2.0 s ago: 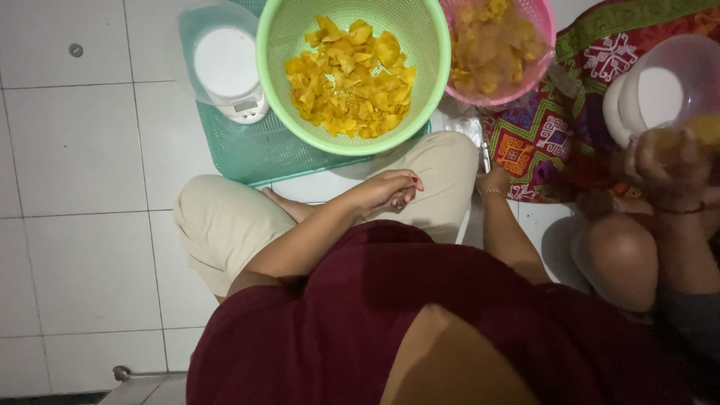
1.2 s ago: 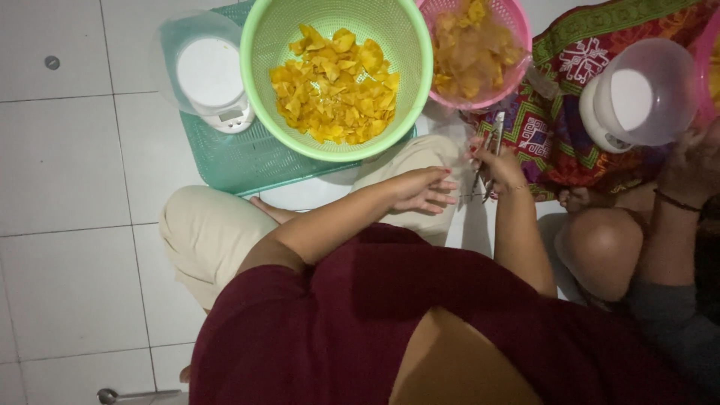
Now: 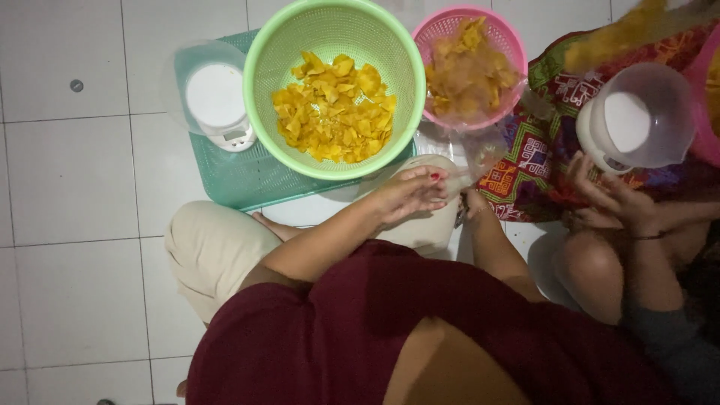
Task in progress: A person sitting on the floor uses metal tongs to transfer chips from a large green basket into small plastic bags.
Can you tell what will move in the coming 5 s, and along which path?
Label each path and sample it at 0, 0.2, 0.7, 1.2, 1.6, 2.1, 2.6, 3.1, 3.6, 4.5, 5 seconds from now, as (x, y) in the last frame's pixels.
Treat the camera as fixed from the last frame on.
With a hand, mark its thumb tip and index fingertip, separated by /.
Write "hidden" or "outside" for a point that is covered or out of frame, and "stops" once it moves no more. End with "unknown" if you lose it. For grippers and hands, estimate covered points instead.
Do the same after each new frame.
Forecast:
metal tongs: (464, 207) (465, 208) (495, 162) (463, 144) (457, 150) (465, 128) (446, 126) (437, 138) (431, 139) (423, 138) (412, 133)
small clear plastic bag: (470, 166) (457, 160) (399, 135) (378, 163) (376, 169) (324, 124) (331, 108) (330, 111) (324, 102) (362, 113) (370, 117)
left hand: (434, 178)/(445, 173) (423, 186)/(433, 164) (390, 170)/(366, 109) (365, 188)/(372, 138) (357, 188)/(360, 132) (288, 122)/(287, 112) (383, 131)/(386, 105) (372, 123)/(369, 132) (380, 138)/(382, 136) (397, 157)/(389, 124) (402, 173)/(398, 116)
right hand: (460, 188)/(459, 194) (455, 191)/(458, 195) (492, 141)/(481, 143) (480, 141)/(440, 124) (431, 171)/(430, 147) (440, 143)/(443, 139) (418, 122)/(419, 118) (414, 147)/(410, 132) (399, 143)/(405, 141) (406, 134)/(413, 124) (407, 123)/(404, 111)

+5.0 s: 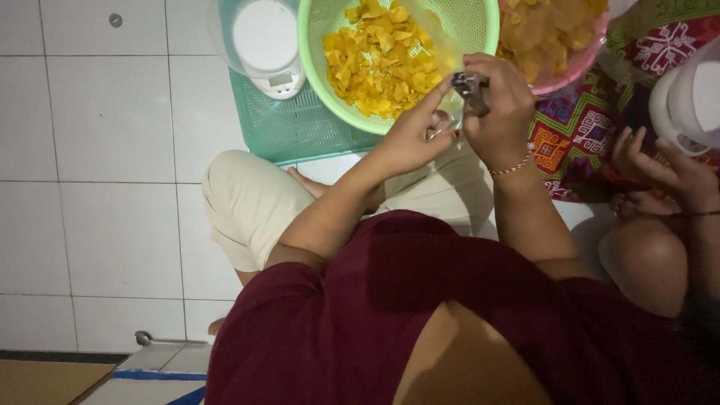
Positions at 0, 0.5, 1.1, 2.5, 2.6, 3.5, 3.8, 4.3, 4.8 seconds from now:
metal tongs: (471, 92) (448, 112) (491, 111) (442, 126) (441, 127) (422, 36) (411, 51) (389, 27) (409, 37)
small clear plastic bag: (439, 68) (395, 62) (382, 65) (315, 57) (300, 60) (279, 72) (271, 71) (272, 74) (264, 74)
left hand: (452, 139)/(454, 72) (413, 86)/(413, 26) (402, 90)/(392, 41) (392, 105)/(356, 29) (381, 96)/(344, 30) (281, 70)/(279, 35) (270, 72)/(270, 37) (268, 73)/(269, 42) (266, 74)/(266, 47)
right hand: (467, 80)/(467, 66) (446, 91)/(443, 88) (460, 117)/(454, 100) (449, 113)/(398, 82) (451, 117)/(400, 87) (432, 33)/(446, 6) (403, 64)/(415, 17) (386, 30)/(398, 10) (412, 43)/(422, 24)

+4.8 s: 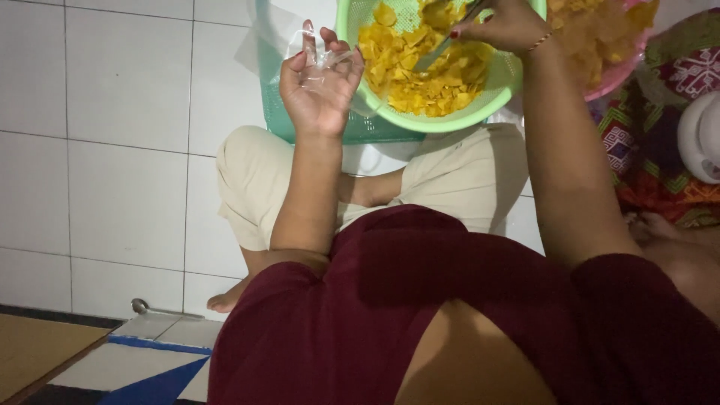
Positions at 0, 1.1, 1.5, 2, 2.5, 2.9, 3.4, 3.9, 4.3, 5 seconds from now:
metal tongs: (452, 32) (476, 34) (499, 28) (551, 92) (570, 58) (462, 69) (556, 47) (494, 92) (484, 103) (460, 108)
small clear plastic bag: (302, 56) (312, 54) (323, 55) (383, 47) (376, 49) (347, 55) (358, 53) (382, 51) (384, 52) (387, 57)
left hand: (305, 56)/(307, 28) (317, 57)/(324, 33) (328, 58)/(338, 31) (380, 44)/(396, 20) (362, 48)/(387, 22) (337, 50)/(354, 20) (349, 52)/(372, 26) (367, 46)/(388, 21) (371, 48)/(395, 23) (391, 54)/(407, 27)
right hand: (455, 38)/(467, 19) (462, 52)/(477, 18) (485, 39)/(499, 17) (536, 107)/(597, 49) (536, 77)/(570, 37) (451, 83)/(462, 53) (544, 56)/(568, 27) (503, 111)/(508, 80) (466, 116)/(482, 94) (442, 117)/(455, 103)

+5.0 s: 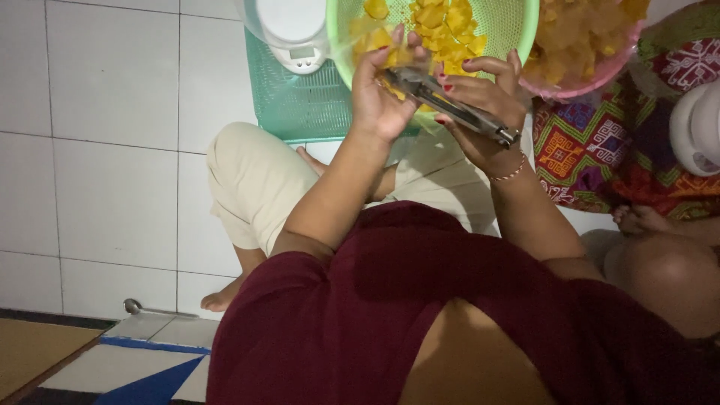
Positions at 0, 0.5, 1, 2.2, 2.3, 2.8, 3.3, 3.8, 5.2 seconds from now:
metal tongs: (450, 105) (449, 63) (465, 48) (467, 101) (471, 106) (502, 25) (490, 15) (505, 26) (509, 62)
small clear plastic bag: (377, 54) (312, 48) (319, 52) (378, 44) (376, 44) (332, 44) (319, 43) (322, 43) (329, 42)
left hand: (381, 51)/(397, 24) (302, 41)/(310, 12) (314, 47)/(325, 21) (385, 46)/(401, 26) (382, 50)/(396, 30) (337, 50)/(350, 28) (327, 50)/(341, 25) (327, 49)/(340, 26) (341, 49)/(352, 29)
right hand: (432, 114)/(445, 100) (436, 84)/(454, 39) (448, 59)/(459, 37) (447, 114)/(464, 95) (456, 114)/(470, 95) (484, 46)/(502, 7) (480, 21)/(494, 13) (489, 36)/(506, 17) (486, 75)/(503, 47)

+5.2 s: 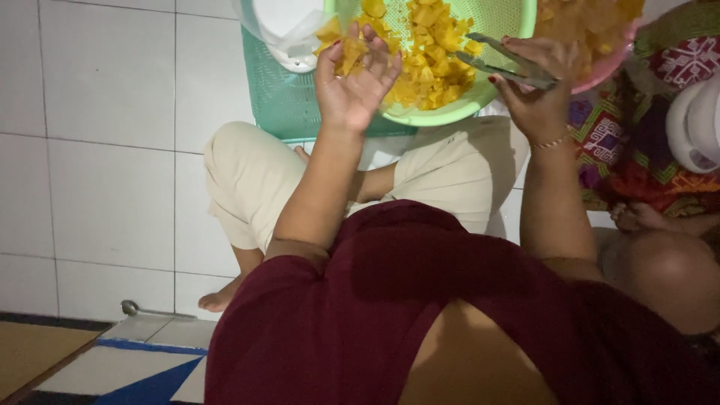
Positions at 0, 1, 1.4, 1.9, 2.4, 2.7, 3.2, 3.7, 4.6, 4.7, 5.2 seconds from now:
metal tongs: (509, 62) (486, 56) (485, 57) (481, 60) (484, 53) (533, 55) (546, 117) (460, 118) (470, 143) (490, 141) (479, 48)
small clear plastic bag: (328, 40) (334, 49) (334, 49) (334, 49) (333, 49) (334, 48) (363, 53) (388, 64) (378, 68) (379, 72) (297, 58)
left hand: (340, 48)/(351, 28) (341, 52)/(354, 31) (342, 53)/(356, 31) (344, 54)/(355, 34) (343, 54)/(355, 34) (344, 54)/(355, 33) (365, 55)/(373, 29) (417, 73)/(425, 42) (344, 44)/(353, 20) (330, 41)/(330, 14) (221, 48)/(236, 16)
right hand: (485, 75)/(503, 47) (471, 73)/(481, 45) (473, 68)/(481, 44) (471, 77)/(478, 49) (473, 61)/(482, 40) (515, 59)/(531, 40) (519, 131)/(540, 106) (432, 108)/(445, 101) (451, 156)/(460, 134) (470, 164)/(473, 136) (460, 63)/(477, 31)

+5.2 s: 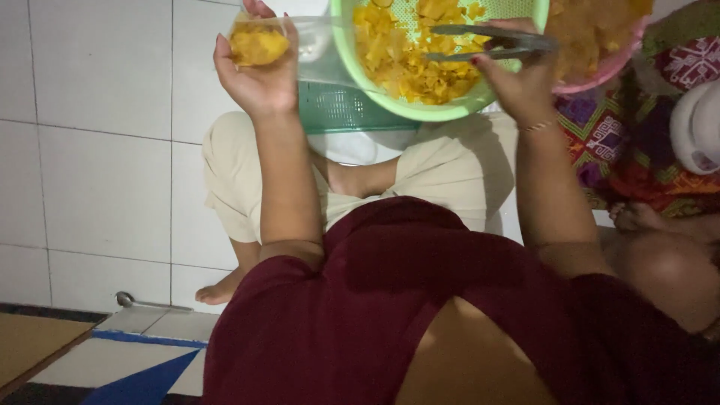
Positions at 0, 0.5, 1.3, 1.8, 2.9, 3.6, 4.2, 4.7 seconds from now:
metal tongs: (493, 43) (442, 24) (463, 37) (615, 49) (599, 57) (520, 49) (545, 100) (565, 114)
small clear plastic bag: (304, 49) (311, 56) (325, 57) (357, 52) (369, 53) (359, 54) (380, 64) (361, 63)
left hand: (225, 37)/(242, 4) (234, 43)/(251, 10) (247, 42)/(260, 16) (274, 41)/(291, 16) (286, 42)/(303, 14) (277, 46)/(294, 17) (308, 45)/(330, 20) (293, 46)/(320, 15)
right hand: (473, 58)/(492, 25) (425, 37)/(432, 20) (450, 46)/(458, 27) (642, 78)/(659, 38) (575, 63)/(605, 42) (505, 53)/(522, 36) (507, 109)/(543, 85) (524, 166)/(575, 77)

